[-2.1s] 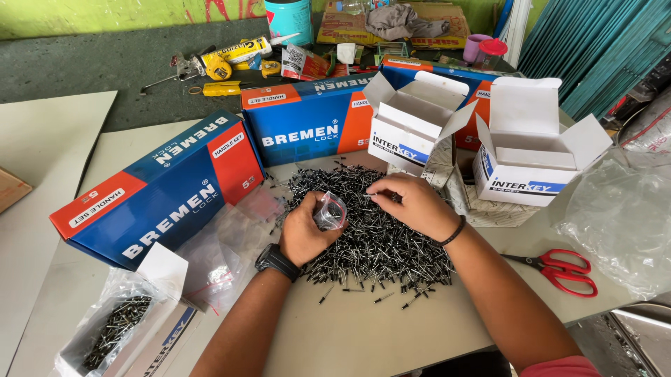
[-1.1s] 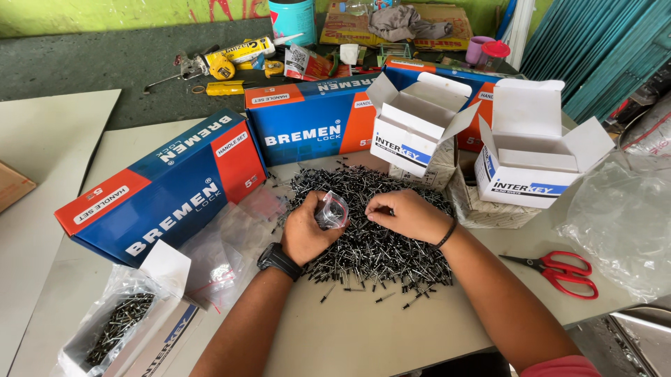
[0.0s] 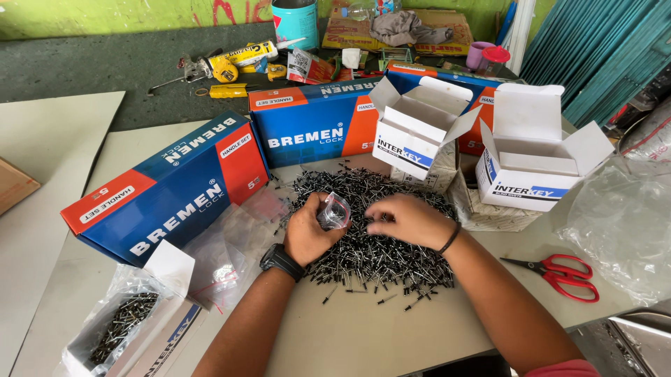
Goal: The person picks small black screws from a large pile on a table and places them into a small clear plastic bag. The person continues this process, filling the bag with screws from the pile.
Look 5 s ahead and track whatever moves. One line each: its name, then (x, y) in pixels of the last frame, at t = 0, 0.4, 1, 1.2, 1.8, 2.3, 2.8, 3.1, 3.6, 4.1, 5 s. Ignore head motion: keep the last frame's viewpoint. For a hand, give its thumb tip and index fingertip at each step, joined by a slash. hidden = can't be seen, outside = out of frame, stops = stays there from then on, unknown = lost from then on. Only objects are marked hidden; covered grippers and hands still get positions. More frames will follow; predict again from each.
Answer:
right hand: (369, 224)/(366, 215) (368, 233)/(366, 227) (367, 204)/(363, 203) (372, 187)/(365, 181) (365, 231)/(367, 233) (376, 223)/(379, 228) (372, 207)/(367, 207) (373, 191)/(363, 184) (363, 224)/(362, 217) (369, 210)/(367, 210) (372, 219)/(370, 217)

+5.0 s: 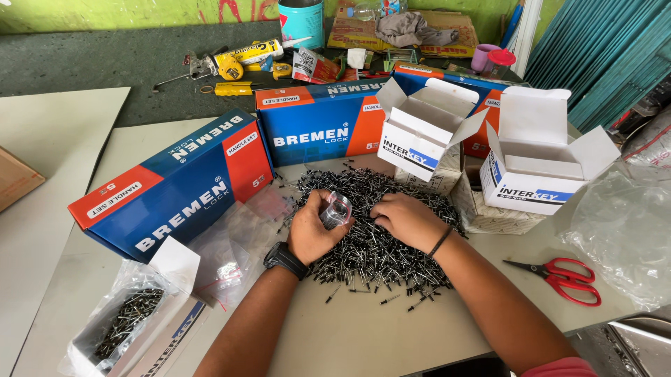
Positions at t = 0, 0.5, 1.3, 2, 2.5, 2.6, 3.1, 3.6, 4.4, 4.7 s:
right hand: (376, 219)/(375, 218) (381, 201)/(377, 200) (372, 227)/(372, 225) (380, 187)/(376, 184) (367, 231)/(369, 227) (369, 226)/(370, 227) (378, 213)/(374, 211) (384, 199)/(379, 197) (384, 204)/(383, 201) (382, 207)/(378, 201)

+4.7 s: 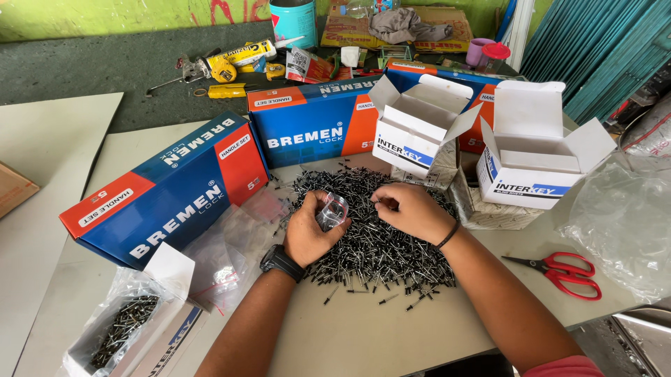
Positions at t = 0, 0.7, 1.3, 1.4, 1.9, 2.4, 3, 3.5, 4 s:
small clear zip bag of black screws: (332, 213) (332, 212) (332, 210) (331, 208) (342, 208) (342, 210) (348, 219) stops
left hand: (351, 224)/(330, 202) (352, 224)/(330, 202) (353, 226)/(324, 198) (352, 228)/(326, 189) (365, 240)/(348, 207) (364, 221)/(354, 202) (349, 208)/(348, 201) stops
right hand: (378, 206)/(373, 200) (378, 191)/(373, 175) (339, 231)/(342, 201) (340, 221)/(335, 216) (356, 202)/(355, 183) (364, 196)/(355, 192) (355, 201)/(349, 195) (356, 203)/(352, 197) (360, 200)/(355, 197)

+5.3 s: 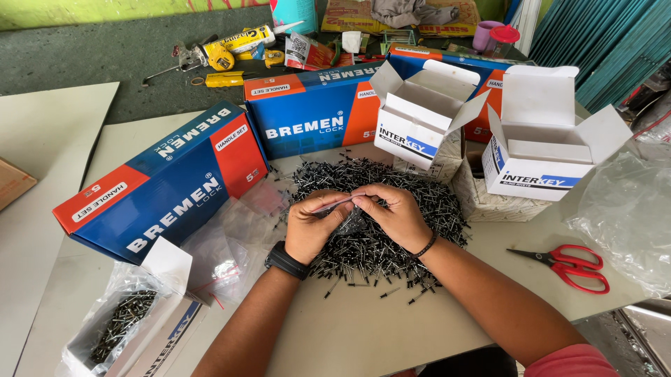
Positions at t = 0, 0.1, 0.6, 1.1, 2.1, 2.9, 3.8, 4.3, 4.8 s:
left hand: (355, 206)/(351, 198) (354, 205)/(352, 198) (351, 204)/(350, 200) (351, 204)/(348, 201) (350, 204)/(347, 197) (339, 198)/(337, 194) (343, 197)/(342, 194) (331, 192)/(331, 193) (330, 190)/(330, 189)
right hand: (356, 199)/(352, 194) (355, 199)/(352, 194) (355, 200)/(351, 196) (358, 200)/(356, 195) (356, 202)/(351, 196) (358, 198)/(355, 194) (347, 198)/(342, 192) (371, 195)/(367, 191) (371, 188)/(359, 178)

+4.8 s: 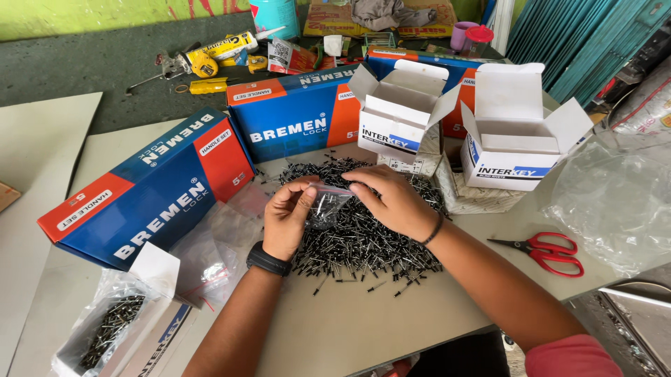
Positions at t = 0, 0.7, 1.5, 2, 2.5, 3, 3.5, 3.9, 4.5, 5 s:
small clear zip bag of black screws: (327, 204) (323, 190) (334, 162) (368, 161) (575, 55) (615, 145) (550, 176) stops
small clear zip bag with red seal: hidden hidden hidden hidden hidden hidden hidden hidden (241, 213) (280, 212)
left hand: (315, 188)/(316, 187) (326, 218)/(301, 172) (343, 165)/(331, 133) (368, 164)/(325, 125) (312, 218)/(295, 196) (311, 219)/(294, 197) (309, 220)/(293, 198) (286, 206)/(279, 187) (256, 214)/(254, 209) (288, 214)/(263, 187)
right hand: (354, 184)/(343, 175) (353, 180)/(350, 182) (372, 186)/(364, 172) (374, 178)/(369, 162) (598, 27)/(588, 35) (635, 121)/(623, 118) (606, 138)/(610, 132) (362, 218)/(352, 208) (354, 209)/(346, 201) (357, 217)/(351, 213)

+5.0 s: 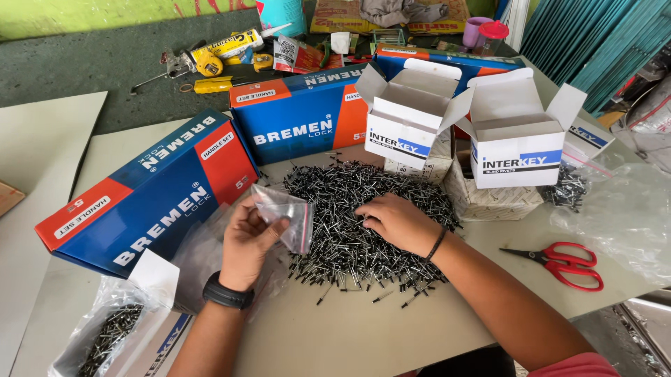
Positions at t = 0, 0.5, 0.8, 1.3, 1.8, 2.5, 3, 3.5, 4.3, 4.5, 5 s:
small clear zip bag with red seal: (285, 218) (321, 215) (327, 223) (315, 217) (343, 203) (337, 241) (347, 248) (349, 246) (322, 227) stops
left hand: (292, 220)/(268, 191) (314, 210)/(318, 213) (329, 227)/(315, 224) (310, 215)/(293, 199) (319, 218)/(299, 204) (359, 251)/(335, 216) (354, 251)/(344, 219) (356, 250)/(350, 237) (332, 237)/(317, 211) (342, 238)/(320, 207) (338, 232)/(330, 214)
right hand: (365, 223)/(359, 218) (378, 202)/(362, 188) (351, 237)/(351, 239) (363, 214)/(353, 208) (364, 206)/(361, 208) (349, 234)/(344, 227) (338, 247)/(349, 219) (337, 244)/(345, 222) (370, 208)/(360, 206) (373, 201)/(362, 197) (373, 195)/(367, 183)

